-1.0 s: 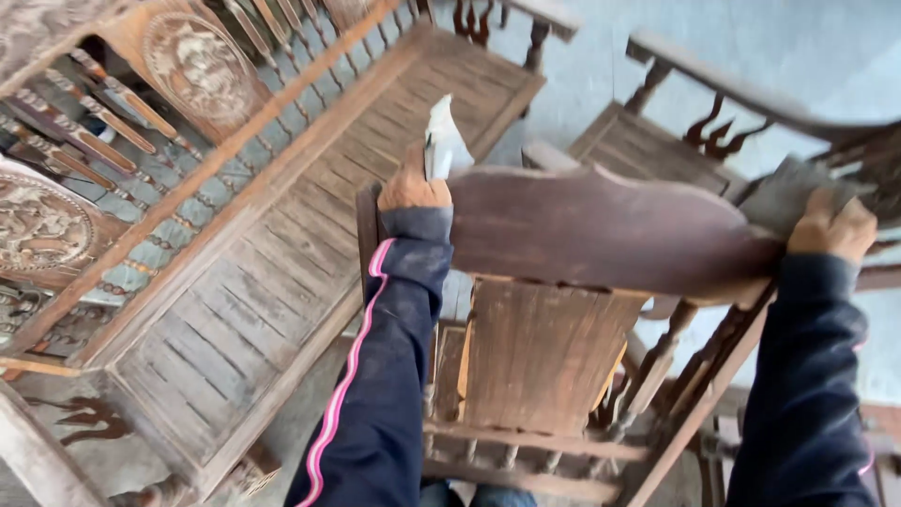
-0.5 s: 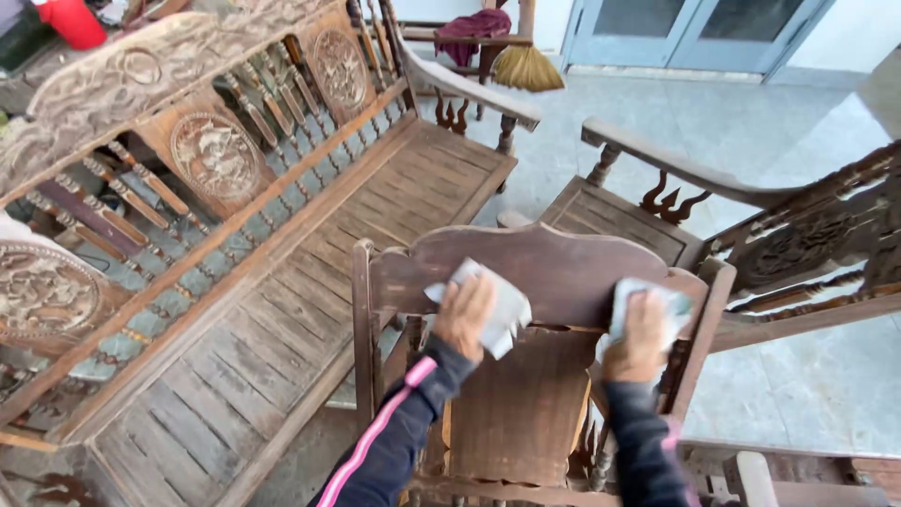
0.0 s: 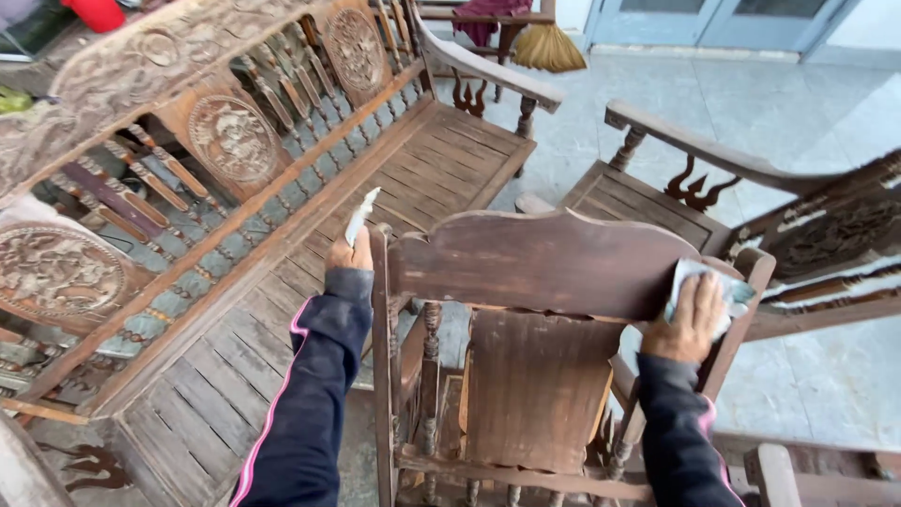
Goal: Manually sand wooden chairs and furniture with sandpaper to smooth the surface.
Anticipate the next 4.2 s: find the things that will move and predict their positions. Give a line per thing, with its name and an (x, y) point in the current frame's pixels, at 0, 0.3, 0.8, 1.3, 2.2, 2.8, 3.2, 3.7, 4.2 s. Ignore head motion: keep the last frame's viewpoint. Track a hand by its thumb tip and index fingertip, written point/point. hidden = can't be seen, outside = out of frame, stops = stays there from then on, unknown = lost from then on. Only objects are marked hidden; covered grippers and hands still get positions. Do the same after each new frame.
gray sandpaper sheet: (360, 218) (367, 219) (363, 225) (356, 223) (350, 225) (336, 231) (332, 236) (343, 233) (349, 236)
blue-white sandpaper sheet: (707, 296) (487, 283) (461, 261) (520, 263) (704, 306) (727, 289) (715, 302) (733, 284) (744, 275)
left hand: (364, 229)/(362, 226) (369, 231)/(368, 228) (365, 236)/(366, 234) (357, 235)/(358, 235) (356, 236)/(356, 239) (343, 247)/(348, 257) (337, 255)/(345, 277) (347, 249)/(349, 266) (354, 249)/(356, 252)
right hand: (659, 310)/(676, 276) (502, 306)/(476, 272) (455, 278)/(453, 240) (489, 279)/(486, 241) (664, 301)/(693, 279) (703, 297)/(731, 279) (696, 304)/(717, 290) (735, 274)/(744, 256) (726, 291)/(729, 276)

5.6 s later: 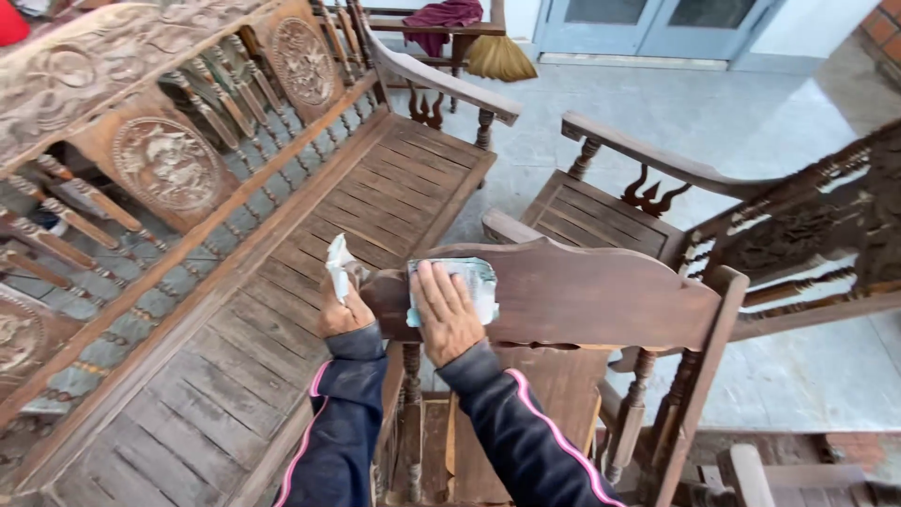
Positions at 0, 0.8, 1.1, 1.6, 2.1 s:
gray sandpaper sheet: (341, 266) (401, 271) (429, 281) (467, 290) (417, 296)
blue-white sandpaper sheet: (456, 290) (636, 277) (635, 281) (637, 276) (623, 286)
left hand: (345, 280)/(336, 267) (405, 291)/(386, 254) (431, 296)/(418, 259) (472, 312)/(462, 270) (425, 311)/(411, 276)
right hand: (439, 310)/(431, 275) (592, 282)/(619, 253) (591, 287)/(619, 258) (593, 283)/(619, 253) (577, 284)/(614, 257)

